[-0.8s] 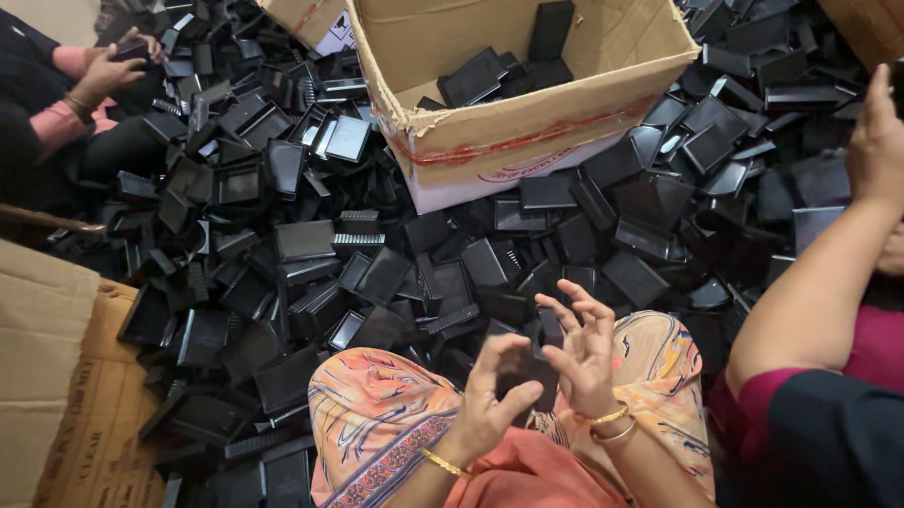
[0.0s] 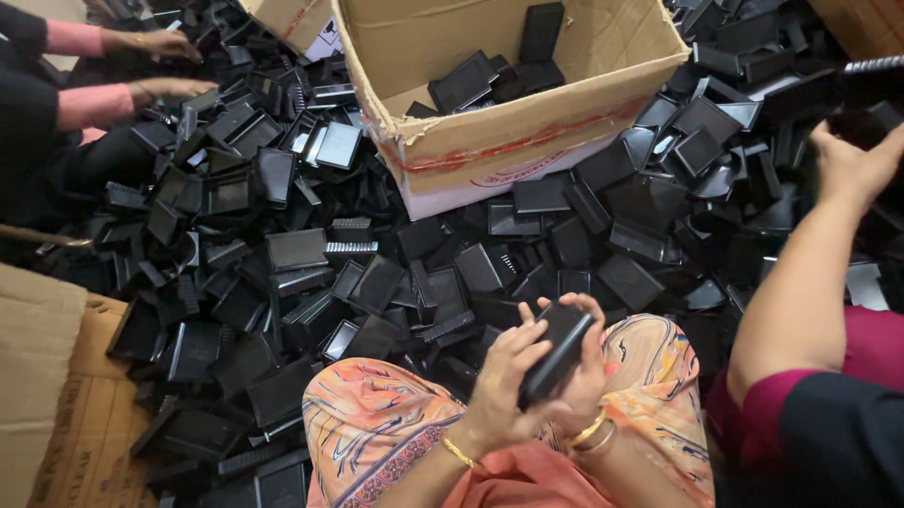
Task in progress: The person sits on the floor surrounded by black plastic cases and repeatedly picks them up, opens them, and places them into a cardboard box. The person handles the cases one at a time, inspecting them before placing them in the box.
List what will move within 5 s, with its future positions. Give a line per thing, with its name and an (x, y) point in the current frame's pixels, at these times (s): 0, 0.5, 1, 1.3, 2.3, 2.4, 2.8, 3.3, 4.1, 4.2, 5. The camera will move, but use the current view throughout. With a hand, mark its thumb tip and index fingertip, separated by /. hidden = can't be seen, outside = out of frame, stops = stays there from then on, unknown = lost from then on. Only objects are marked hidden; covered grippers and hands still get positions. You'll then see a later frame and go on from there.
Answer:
black plastic case: (555, 353) (437, 46) (426, 90) (426, 90) (426, 90) (426, 90) (426, 90) (426, 90) (426, 90) (426, 90) hidden
black plastic case half: hidden (632, 242) (633, 275) (642, 284) (581, 326) (578, 333) (540, 335) (546, 342) (416, 33) (426, 78) (426, 78)
black plastic case half: hidden hidden hidden (497, 275) (437, 294) (434, 298) (513, 344) (523, 348) (416, 33) (426, 78) (426, 78)
black plastic case half: hidden hidden hidden hidden hidden hidden hidden hidden hidden (592, 233) (625, 273)
left hand: (556, 397)/(540, 342) (458, 165)/(459, 147) (527, 260)/(530, 239) (505, 252)/(512, 227) (424, 273)/(423, 265) (419, 280)/(420, 270) (532, 354)/(525, 327) (532, 385)/(533, 341) (467, 167)/(465, 143) (497, 246)/(494, 223) (513, 224)/(517, 214)
right hand: (600, 328)/(573, 301) (625, 258)/(643, 238) (629, 302)/(651, 278) (638, 308)/(667, 281) (576, 349)/(599, 293) (574, 354)/(598, 293) (536, 378)/(547, 305) (536, 385)/(558, 304) (573, 238)/(594, 220) (570, 244)/(585, 239) (600, 291)/(632, 279)

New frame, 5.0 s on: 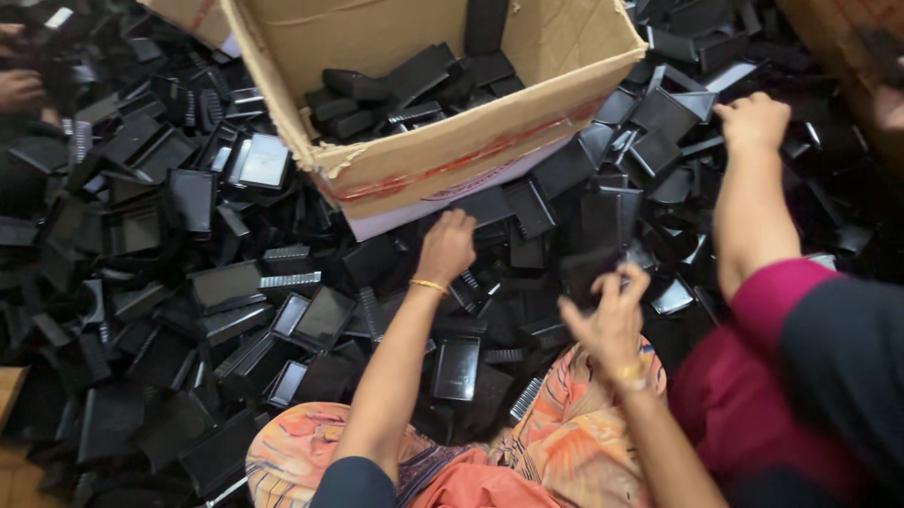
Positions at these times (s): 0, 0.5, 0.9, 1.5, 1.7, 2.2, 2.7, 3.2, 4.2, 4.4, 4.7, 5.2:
black plastic case half: (590, 275) (613, 378) (627, 386) (567, 401) (543, 417) (540, 414) (518, 315) (426, 91) stops
black plastic case half: hidden (641, 268) (593, 297) (538, 386) (535, 413) (540, 414) (518, 315) (426, 91) stops
black plastic case half: hidden hidden hidden hidden hidden hidden hidden (612, 233) (608, 355) (559, 401) (489, 434) (504, 435)
black plastic case half: hidden hidden hidden hidden hidden hidden hidden hidden (346, 430) (335, 397) (468, 450) (482, 447)
left hand: (471, 236)/(474, 225) (636, 287)/(634, 272) (568, 282)/(568, 267) (540, 428)/(530, 363) (527, 458)/(534, 401) (528, 470)/(531, 408) (465, 318)/(492, 311) (540, 305)/(532, 273) (385, 450)/(356, 402) (384, 432)/(361, 388) (481, 489)/(454, 416) (496, 494)/(478, 441)
right hand: (566, 304)/(598, 290) (601, 409)/(637, 366) (606, 409)/(663, 357) (550, 436)/(573, 346) (548, 459)/(572, 352) (551, 432)/(582, 345) (551, 361)/(576, 309) (598, 242)/(633, 221) (599, 372)/(603, 324) (563, 410)/(552, 352) (503, 449)/(491, 375) (522, 487)/(527, 378)

